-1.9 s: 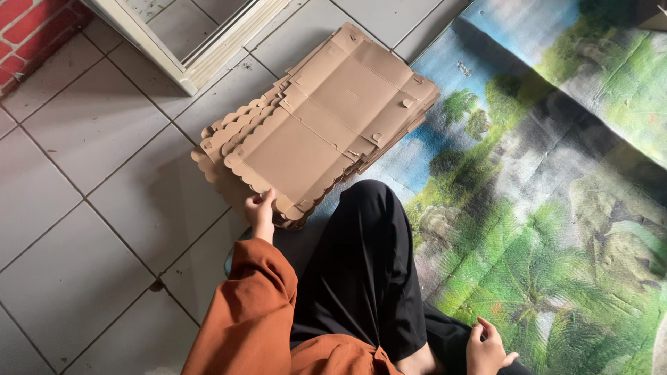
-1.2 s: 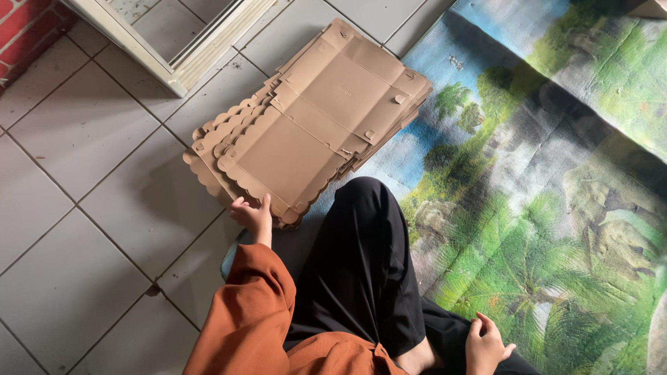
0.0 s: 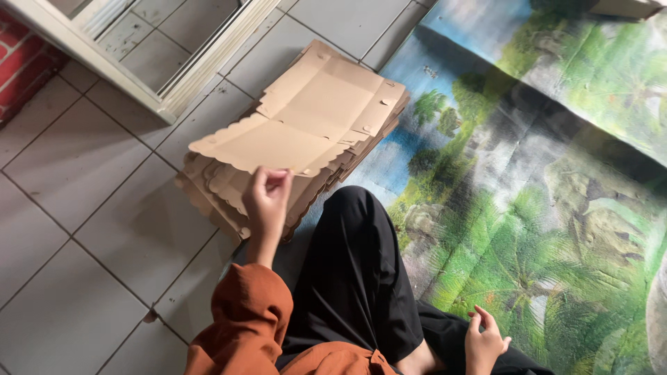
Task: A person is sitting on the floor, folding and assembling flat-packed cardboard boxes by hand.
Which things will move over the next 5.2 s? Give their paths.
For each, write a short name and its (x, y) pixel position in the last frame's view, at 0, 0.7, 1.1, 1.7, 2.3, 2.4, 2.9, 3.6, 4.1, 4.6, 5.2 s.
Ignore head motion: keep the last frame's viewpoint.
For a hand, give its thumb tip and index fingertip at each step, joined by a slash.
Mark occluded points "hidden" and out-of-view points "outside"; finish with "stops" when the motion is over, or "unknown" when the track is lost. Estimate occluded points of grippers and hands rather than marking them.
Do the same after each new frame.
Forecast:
flat brown cardboard box blank with scalloped edges: (304, 117) (366, 165) (369, 162) (401, 235) (461, 228) (467, 240) (483, 256) (487, 220) (495, 217) stops
left hand: (290, 173)/(284, 181) (422, 277)/(428, 258) (343, 207)/(343, 192) (346, 172)/(343, 170) (435, 269)/(432, 262) (454, 294)/(451, 291) (425, 315)/(428, 323) (418, 221)/(408, 209) (407, 232)/(410, 212) (415, 242)/(415, 238) (424, 287)/(433, 261)
right hand: (479, 316)/(474, 308) (441, 262)/(404, 255) (405, 242)/(413, 228) (501, 324)/(510, 306) (499, 316)/(483, 304) (488, 311)/(477, 302) (484, 310)/(494, 306) (505, 296)/(508, 306) (495, 307)/(514, 307) (496, 317)/(512, 314) (462, 297)/(473, 288)

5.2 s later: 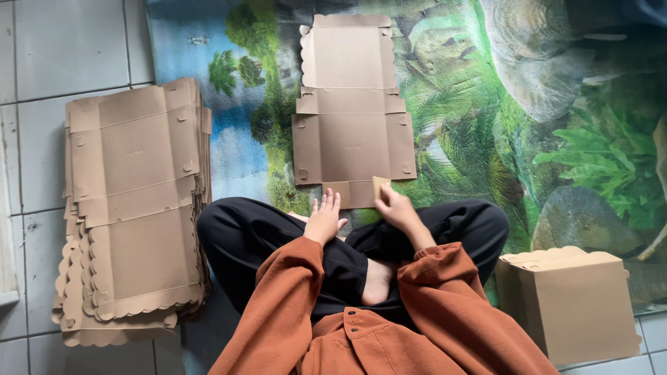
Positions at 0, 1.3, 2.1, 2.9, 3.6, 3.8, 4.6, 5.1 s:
flat brown cardboard box blank with scalloped edges: (350, 115) (350, 112) (351, 113) (354, 110) (372, 121) (371, 123) (330, 146) (327, 136)
left hand: (347, 221)/(338, 194) (345, 217)/(333, 192) (341, 208)/(332, 191) (309, 195)/(307, 189) (347, 202)/(345, 202) (330, 170)/(332, 175) (292, 173)/(288, 174) (318, 177)/(304, 186)
right hand: (377, 202)/(380, 186) (382, 220)/(381, 199) (376, 218)/(383, 199) (408, 186)/(413, 188) (412, 185)/(423, 178) (420, 189)/(429, 184) (421, 164)/(424, 154) (365, 201)/(366, 165)

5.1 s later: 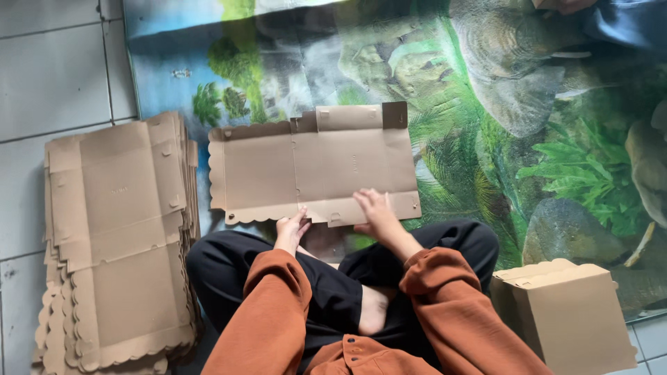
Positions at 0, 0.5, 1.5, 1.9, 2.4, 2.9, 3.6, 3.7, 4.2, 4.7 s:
left hand: (308, 207)/(294, 215) (308, 209)/(297, 218) (306, 208)/(298, 218) (305, 207)/(299, 219) (308, 209)/(298, 220) (307, 197)/(311, 212) (313, 212)/(312, 189) (313, 211)/(312, 189) stops
right hand: (356, 230)/(354, 194) (356, 217)/(356, 211) (353, 206)/(341, 188) (387, 205)/(379, 184) (331, 221)/(323, 198) (321, 198)/(317, 200) (321, 196)/(319, 171) (328, 194)/(324, 176) (323, 220)/(314, 201) (313, 195)/(306, 180)

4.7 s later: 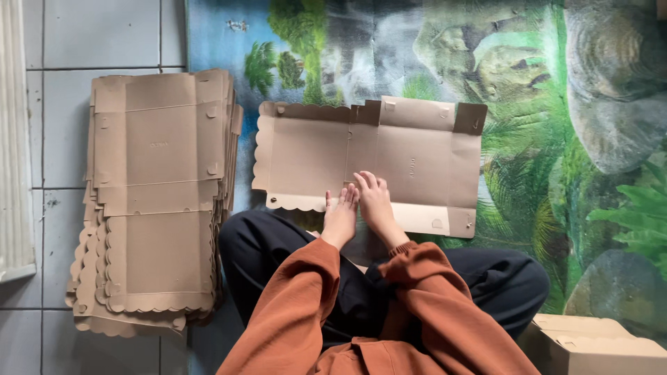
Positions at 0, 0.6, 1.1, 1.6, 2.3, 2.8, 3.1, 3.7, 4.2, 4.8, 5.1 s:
flat brown cardboard box blank with scalloped edges: (369, 165) (368, 165) (367, 166) (366, 165) (408, 165) (425, 176) (425, 175) (426, 175) (426, 173) (419, 159) (420, 152)
left hand: (349, 215)/(357, 191) (347, 200)/(346, 196) (346, 199)/(345, 195) (347, 198)/(343, 197) (351, 230)/(345, 204) (358, 219)/(359, 218) (367, 215)/(368, 214) (355, 233)/(363, 204) (341, 230)/(344, 202) (337, 217)/(343, 200) (319, 195)/(316, 193)
right hand: (359, 193)/(356, 175) (352, 201)/(358, 192) (352, 198)/(352, 194) (353, 196)/(355, 194) (411, 199)/(413, 190) (373, 238)/(370, 215) (378, 205)/(383, 203) (371, 227)/(365, 202) (394, 235)/(390, 206) (398, 227)/(386, 197) (409, 251)/(394, 232)

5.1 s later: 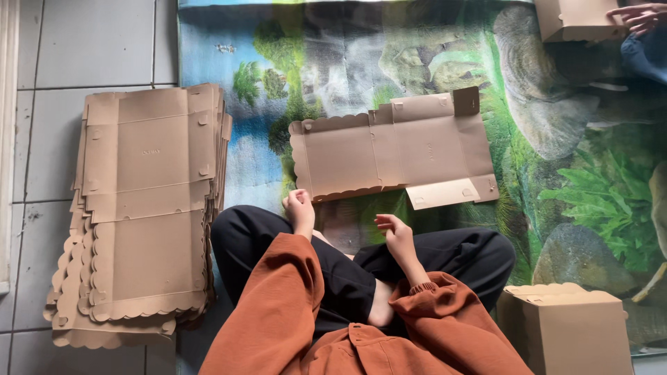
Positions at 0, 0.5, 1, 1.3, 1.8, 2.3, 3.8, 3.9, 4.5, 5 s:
flat brown cardboard box blank with scalloped edges: (392, 151) (403, 148) (346, 131) (347, 128) (353, 128) (351, 125) (356, 132) (359, 135) (356, 136) (357, 130)
left hand: (305, 193)/(303, 192) (333, 222)/(336, 218) (380, 240)/(385, 217) (331, 217)/(333, 199) (328, 225)/(317, 206) (344, 233)/(346, 211) (321, 215)/(324, 209) (323, 216)/(326, 209) (355, 230)/(351, 217) (371, 243)/(369, 214)
right hand: (391, 233)/(376, 217) (348, 199)/(380, 193) (389, 200)/(390, 172) (415, 202)/(419, 194) (400, 232)/(393, 209) (401, 235)/(392, 209) (386, 224)/(396, 208) (376, 236)/(375, 212) (375, 216)/(379, 213) (377, 213)/(385, 199)

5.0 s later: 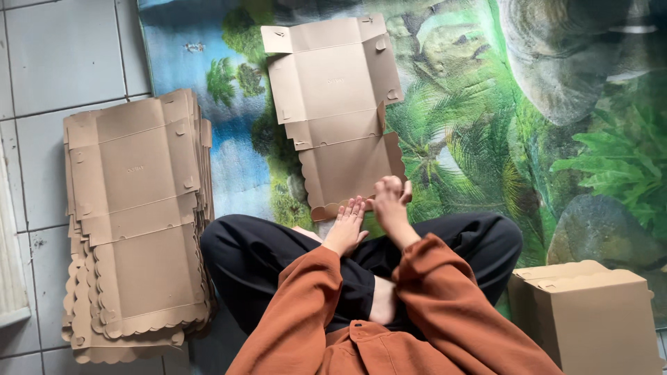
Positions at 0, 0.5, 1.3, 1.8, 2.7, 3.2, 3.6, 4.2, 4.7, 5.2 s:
flat brown cardboard box blank with scalloped edges: (338, 118) (341, 121) (338, 125) (343, 133) (323, 163) (325, 161) (324, 160) (322, 161) (322, 160) (317, 163)
left hand: (369, 234)/(364, 204) (367, 232)/(360, 202) (333, 220)/(331, 218) (348, 218)/(330, 209) (352, 226)/(355, 222) (364, 230)/(376, 210) (361, 220)/(367, 200) (365, 216)/(368, 199) (362, 217)/(367, 199) (309, 192)/(325, 179)
right hand: (370, 203)/(378, 188) (371, 224)/(370, 198) (389, 216)/(394, 211) (394, 212)/(405, 198) (380, 225)/(382, 203) (383, 198)/(390, 196) (375, 203)/(367, 198) (384, 218)/(378, 201) (405, 219)/(404, 202) (403, 215)/(404, 189)

